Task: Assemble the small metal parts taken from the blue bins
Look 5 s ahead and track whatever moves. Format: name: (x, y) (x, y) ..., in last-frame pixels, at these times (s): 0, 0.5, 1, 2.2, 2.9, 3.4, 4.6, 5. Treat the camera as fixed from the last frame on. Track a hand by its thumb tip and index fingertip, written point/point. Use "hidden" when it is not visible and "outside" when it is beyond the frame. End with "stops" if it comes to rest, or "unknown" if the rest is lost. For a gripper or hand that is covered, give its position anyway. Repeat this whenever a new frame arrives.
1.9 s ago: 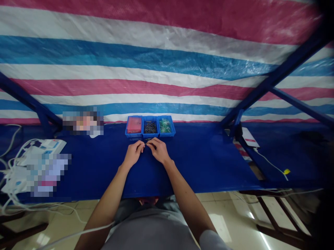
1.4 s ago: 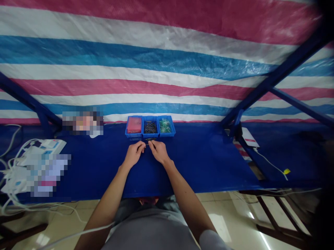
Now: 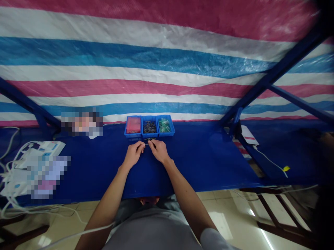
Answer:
right hand: (149, 141)/(151, 148) (149, 142)/(148, 143) (148, 143)/(147, 147) (146, 145)/(144, 145) (148, 143)/(149, 149) (147, 144)/(146, 146) stops

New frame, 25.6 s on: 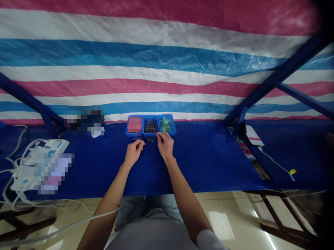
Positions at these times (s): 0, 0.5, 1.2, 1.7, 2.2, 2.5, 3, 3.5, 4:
right hand: (157, 134)/(154, 132) (150, 142)/(149, 141) (150, 138)/(149, 140) (149, 138)/(149, 139) (148, 140)/(148, 141) (147, 141)/(147, 142) (146, 142)/(145, 144) (146, 141)/(149, 149) (147, 143)/(145, 145)

